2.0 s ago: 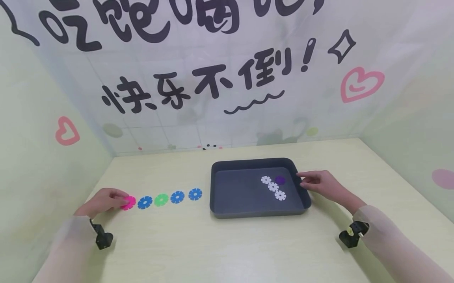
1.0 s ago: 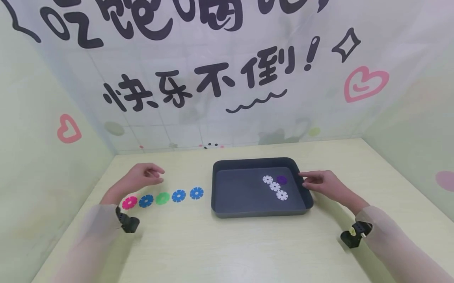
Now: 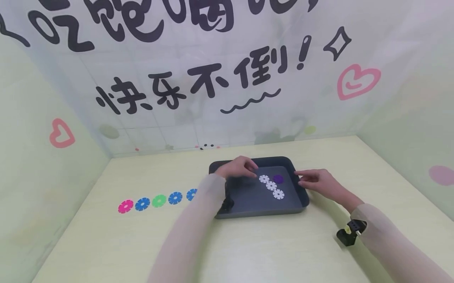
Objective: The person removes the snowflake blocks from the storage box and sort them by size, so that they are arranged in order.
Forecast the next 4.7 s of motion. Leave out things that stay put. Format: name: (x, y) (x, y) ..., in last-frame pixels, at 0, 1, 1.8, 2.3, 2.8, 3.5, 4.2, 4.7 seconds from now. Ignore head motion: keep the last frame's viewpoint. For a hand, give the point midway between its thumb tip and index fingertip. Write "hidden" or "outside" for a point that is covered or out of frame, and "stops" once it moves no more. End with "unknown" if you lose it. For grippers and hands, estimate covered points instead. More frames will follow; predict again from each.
white snowflake block: (264, 179) (264, 179) (253, 174) (229, 171) (204, 171) (157, 184) (117, 200) (110, 207)
left hand: (258, 174) (266, 180) (255, 174) (230, 170) (205, 171) (157, 182) (116, 199) (109, 206)

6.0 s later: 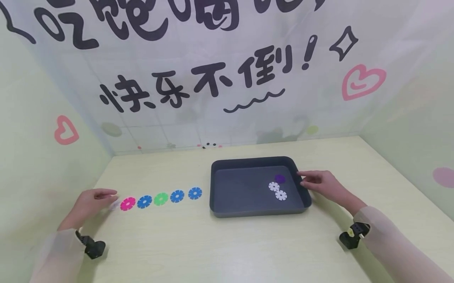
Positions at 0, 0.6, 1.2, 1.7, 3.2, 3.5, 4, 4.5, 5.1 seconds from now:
white snowflake block: (274, 186) (274, 186) (274, 186) (274, 186) (275, 185) (272, 183) (253, 176) (221, 171) (174, 175)
left hand: (116, 196) (174, 175) (237, 168) (263, 178) (275, 186) (273, 182) (254, 175) (220, 170) (174, 174)

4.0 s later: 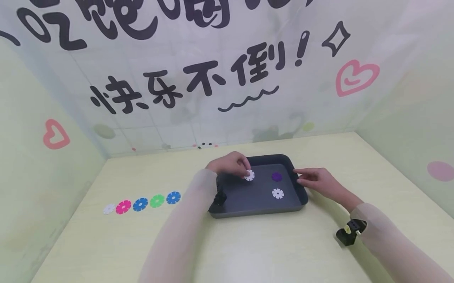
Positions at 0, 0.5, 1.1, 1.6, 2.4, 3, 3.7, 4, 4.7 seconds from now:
white snowflake block: (249, 175) (216, 171) (169, 177) (126, 193) (97, 205) stops
left hand: (249, 174) (216, 170) (168, 175) (124, 192) (92, 205) (93, 208) (102, 193) (134, 177) (204, 163)

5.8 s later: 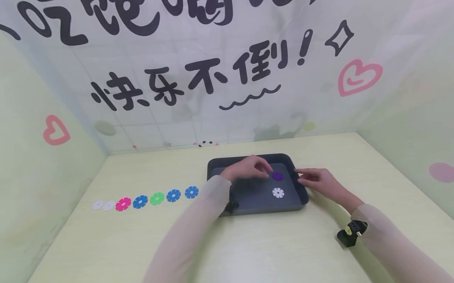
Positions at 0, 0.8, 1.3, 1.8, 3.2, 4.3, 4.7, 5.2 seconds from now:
white snowflake block: (278, 193) (278, 193) (279, 192) (277, 190) (204, 174) (119, 192) (99, 193) (89, 198)
left hand: (271, 175) (281, 188) (281, 192) (278, 189) (203, 171) (118, 189) (95, 192) (84, 198)

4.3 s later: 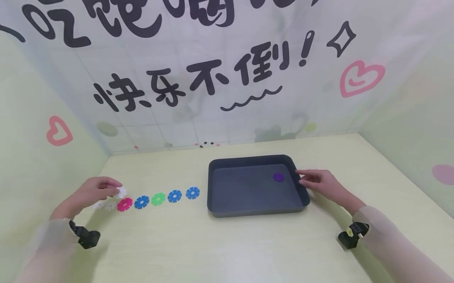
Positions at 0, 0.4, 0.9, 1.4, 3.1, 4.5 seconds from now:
white snowflake block: (121, 192) (101, 194) (92, 198) (91, 203) (91, 201) hidden
left hand: (120, 190) (98, 192) (86, 198) (83, 202) (85, 204) (110, 181)

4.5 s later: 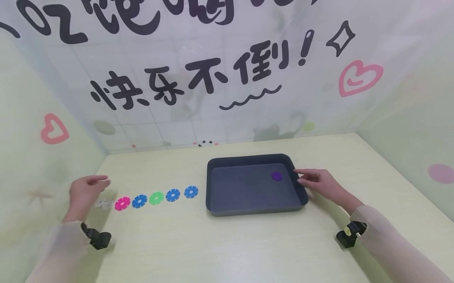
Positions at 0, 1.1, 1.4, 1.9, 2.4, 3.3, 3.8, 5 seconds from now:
purple snowflake block: (277, 176) (277, 176) (277, 176) (277, 176) (279, 176) (252, 164) (184, 162) (82, 195)
left hand: (108, 180) (265, 166) (276, 166) (282, 172) (282, 178) (252, 164) (184, 163) (79, 195)

